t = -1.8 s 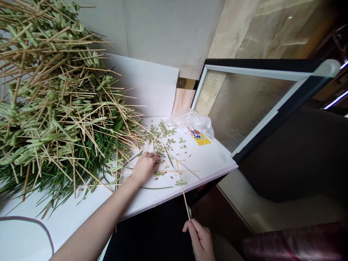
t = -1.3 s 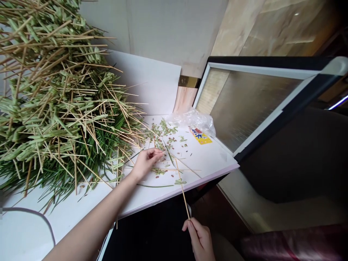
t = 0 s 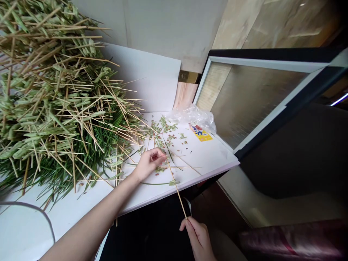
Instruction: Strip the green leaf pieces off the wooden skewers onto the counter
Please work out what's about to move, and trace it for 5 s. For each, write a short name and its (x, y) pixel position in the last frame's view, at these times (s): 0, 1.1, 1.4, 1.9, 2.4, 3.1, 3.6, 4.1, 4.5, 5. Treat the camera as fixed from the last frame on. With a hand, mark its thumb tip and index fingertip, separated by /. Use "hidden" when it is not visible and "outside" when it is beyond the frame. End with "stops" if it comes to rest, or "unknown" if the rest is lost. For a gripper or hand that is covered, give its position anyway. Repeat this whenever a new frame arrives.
small green leaf piece: (166, 157) (166, 156) (167, 157) (166, 157) (168, 158) (167, 157) (168, 158) (168, 161) (169, 162) (170, 164)
left hand: (169, 157)/(164, 161) (169, 155)/(164, 159) (171, 157)/(165, 160) (170, 156)/(164, 161) (171, 158)/(165, 163) (171, 158)/(165, 160) (171, 159)/(166, 161) (171, 161)/(166, 165) (172, 164)/(167, 167) (174, 168)/(168, 170)

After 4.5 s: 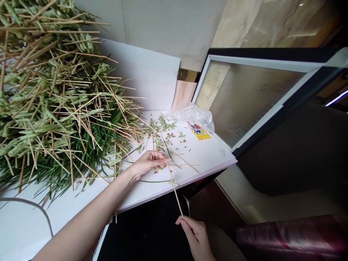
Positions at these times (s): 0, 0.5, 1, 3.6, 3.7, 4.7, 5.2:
small green leaf piece: (168, 160) (169, 162) (174, 167) hidden hidden hidden hidden
left hand: (171, 161)/(165, 165) (173, 165)/(167, 168) (177, 168)/(171, 170) (167, 125)/(165, 123) (169, 124)/(167, 121) (154, 146)/(149, 150) (153, 146)/(152, 149)
right hand: (182, 219)/(176, 227) (183, 217)/(177, 225) (185, 212)/(180, 226) unknown

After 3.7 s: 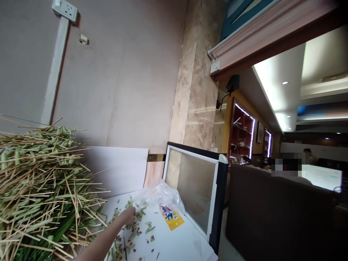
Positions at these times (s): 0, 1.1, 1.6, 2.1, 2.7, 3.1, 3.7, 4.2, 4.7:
left hand: (141, 215)/(140, 211) outside outside outside outside outside outside outside outside

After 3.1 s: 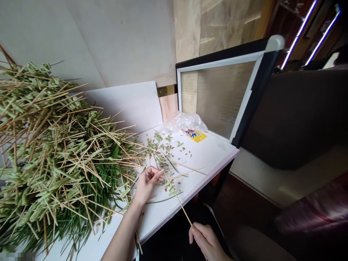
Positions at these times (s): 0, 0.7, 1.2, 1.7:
wooden skewer with green pieces: (177, 196) (177, 193) (179, 190) (181, 189)
right hand: (192, 225)/(193, 245) (191, 219)/(195, 239) (193, 214)/(195, 228) (197, 209)/(200, 226)

